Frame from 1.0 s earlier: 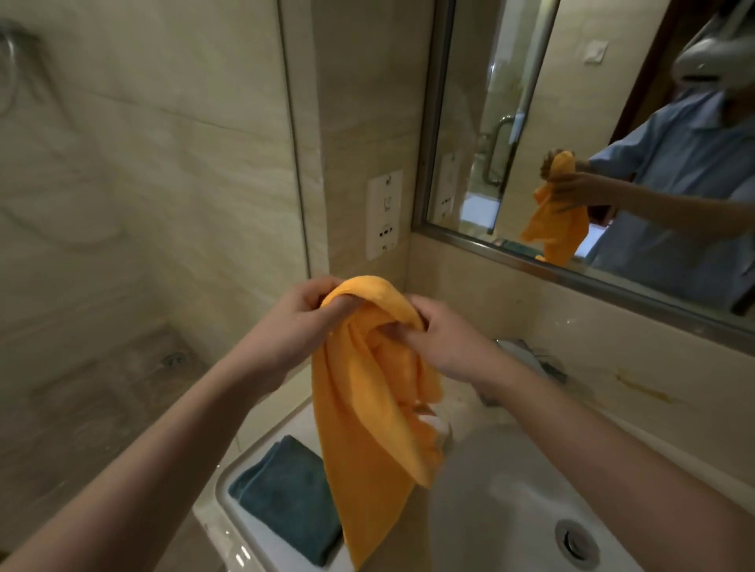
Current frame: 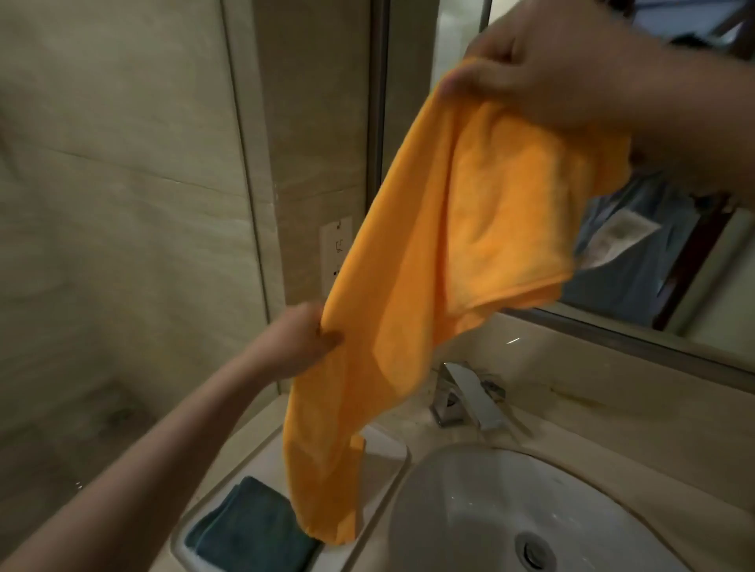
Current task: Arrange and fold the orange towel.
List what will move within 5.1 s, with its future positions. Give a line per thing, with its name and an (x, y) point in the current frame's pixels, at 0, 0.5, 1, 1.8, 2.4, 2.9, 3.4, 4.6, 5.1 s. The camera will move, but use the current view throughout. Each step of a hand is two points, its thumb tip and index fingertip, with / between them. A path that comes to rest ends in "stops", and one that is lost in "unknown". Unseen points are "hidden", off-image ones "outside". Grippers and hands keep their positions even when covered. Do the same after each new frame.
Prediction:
orange towel: hidden hidden hidden (309, 449) (301, 439) (317, 429) (322, 483) (332, 470) (320, 372)

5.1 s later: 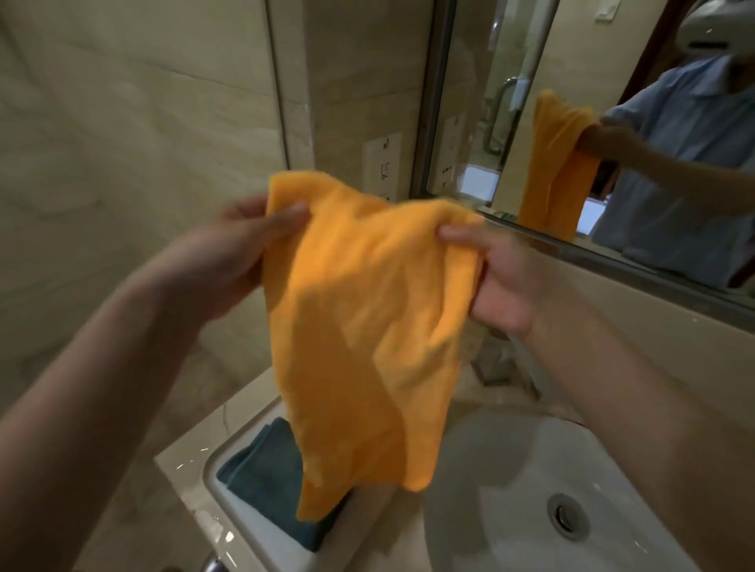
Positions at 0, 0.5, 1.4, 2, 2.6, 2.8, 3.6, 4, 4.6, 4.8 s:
orange towel: (366, 330) (386, 211) (412, 263) (396, 300) (346, 334) (357, 375) (352, 396) (358, 400) (355, 404) (360, 399)
left hand: (311, 205)/(324, 211) (277, 34)/(298, 26) (363, 150)/(333, 124) (342, 139)/(338, 113) (308, 258)/(302, 240) (319, 406)/(329, 391) (315, 360)/(295, 354) (301, 366)/(283, 360) (311, 388)/(285, 371) (319, 385)/(292, 362)
right hand: (434, 231)/(411, 227) (451, 97)/(452, 107) (503, 116)/(493, 112) (487, 130)/(471, 133) (412, 255)/(406, 254) (419, 371)/(409, 367) (412, 404)/(386, 384) (436, 402)/(398, 378) (390, 373)/(417, 355) (398, 394)/(418, 407)

